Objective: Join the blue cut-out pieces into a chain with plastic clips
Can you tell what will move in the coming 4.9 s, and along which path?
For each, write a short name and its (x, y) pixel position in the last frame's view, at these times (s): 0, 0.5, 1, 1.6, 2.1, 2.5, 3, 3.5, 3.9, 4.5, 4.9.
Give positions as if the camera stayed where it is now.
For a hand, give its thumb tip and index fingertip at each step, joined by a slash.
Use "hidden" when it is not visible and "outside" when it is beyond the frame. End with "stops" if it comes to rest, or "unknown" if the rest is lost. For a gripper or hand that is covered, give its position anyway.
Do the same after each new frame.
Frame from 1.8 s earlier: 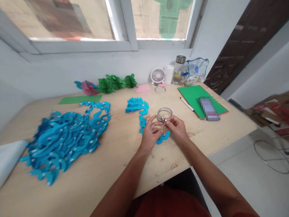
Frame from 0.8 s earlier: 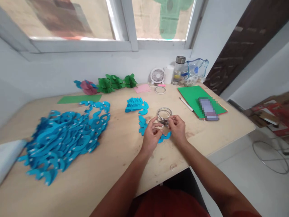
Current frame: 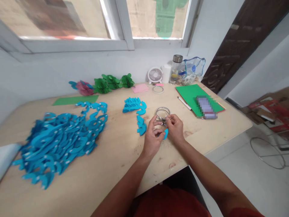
short chain of blue curved cut-outs: (165, 134) (157, 129) (156, 128) (155, 128) (156, 127) (156, 127) (156, 127) (158, 127) (160, 128) stops
left hand: (166, 133)/(157, 116) (157, 127)/(149, 114) (154, 128)/(148, 114) (154, 128)/(156, 117) (154, 128)/(156, 115) (154, 128)/(157, 115) (153, 127)/(150, 113) (158, 127)/(152, 114) (160, 128)/(152, 114) stops
right hand: (167, 118)/(166, 120) (162, 123)/(161, 123) (160, 126)/(158, 127) (158, 127)/(158, 130) (159, 127)/(158, 130) (158, 128)/(157, 130) (159, 130)/(155, 127) (158, 126)/(159, 127) (162, 120)/(163, 124) (163, 122)/(161, 121) (161, 123)/(163, 124)

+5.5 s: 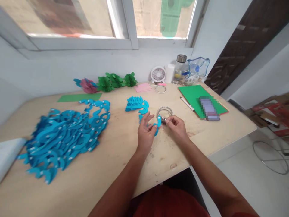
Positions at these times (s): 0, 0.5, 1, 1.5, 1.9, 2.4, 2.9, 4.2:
left hand: (158, 125)/(150, 112) (162, 128)/(155, 115) (161, 127)/(159, 121) (158, 125)/(156, 119) (159, 125)/(156, 118) (159, 126)/(156, 118) stops
right hand: (166, 121)/(167, 124) (162, 125)/(164, 127) (164, 123)/(165, 125) (162, 126)/(163, 127) (161, 127)/(162, 128) stops

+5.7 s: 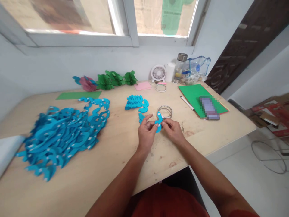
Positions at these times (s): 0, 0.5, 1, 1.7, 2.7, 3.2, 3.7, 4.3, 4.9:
short chain of blue curved cut-outs: (159, 122) (163, 128) (163, 128) (156, 120) (162, 116) (158, 115) stops
left hand: (159, 124)/(153, 115) (163, 127)/(162, 120) (164, 127)/(163, 121) (157, 122)/(151, 115) (161, 125)/(162, 125) stops
right hand: (163, 124)/(161, 128) (165, 122)/(163, 120) (165, 122)/(165, 123) (158, 129)/(159, 129) (165, 121)/(165, 123) (162, 124)/(162, 125) stops

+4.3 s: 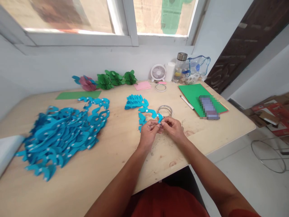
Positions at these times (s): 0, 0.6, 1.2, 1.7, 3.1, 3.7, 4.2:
short chain of blue curved cut-outs: (156, 115) (157, 115) (157, 115) (157, 115) (158, 117) (157, 118) (155, 121)
left hand: (162, 124)/(159, 124) (162, 124)/(160, 124) (163, 124)/(160, 124) (162, 125)/(160, 125) (162, 126)/(160, 126) (160, 123)/(157, 120) (157, 121)/(153, 118)

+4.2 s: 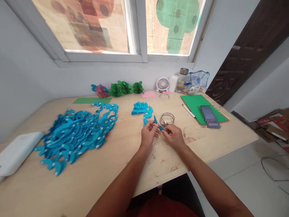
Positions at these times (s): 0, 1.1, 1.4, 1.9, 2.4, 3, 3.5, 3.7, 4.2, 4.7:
short chain of blue curved cut-outs: (158, 125) (156, 126) (156, 127) (158, 127) (156, 128) (158, 129) (159, 130) stops
right hand: (163, 131)/(165, 135) (160, 134)/(162, 137) (161, 133)/(162, 137) (164, 130)/(165, 135) (174, 122)/(172, 122) (166, 119)/(165, 121) (165, 121)/(164, 121) (167, 120)/(166, 122) (168, 119)/(167, 121) (164, 117)/(164, 118)

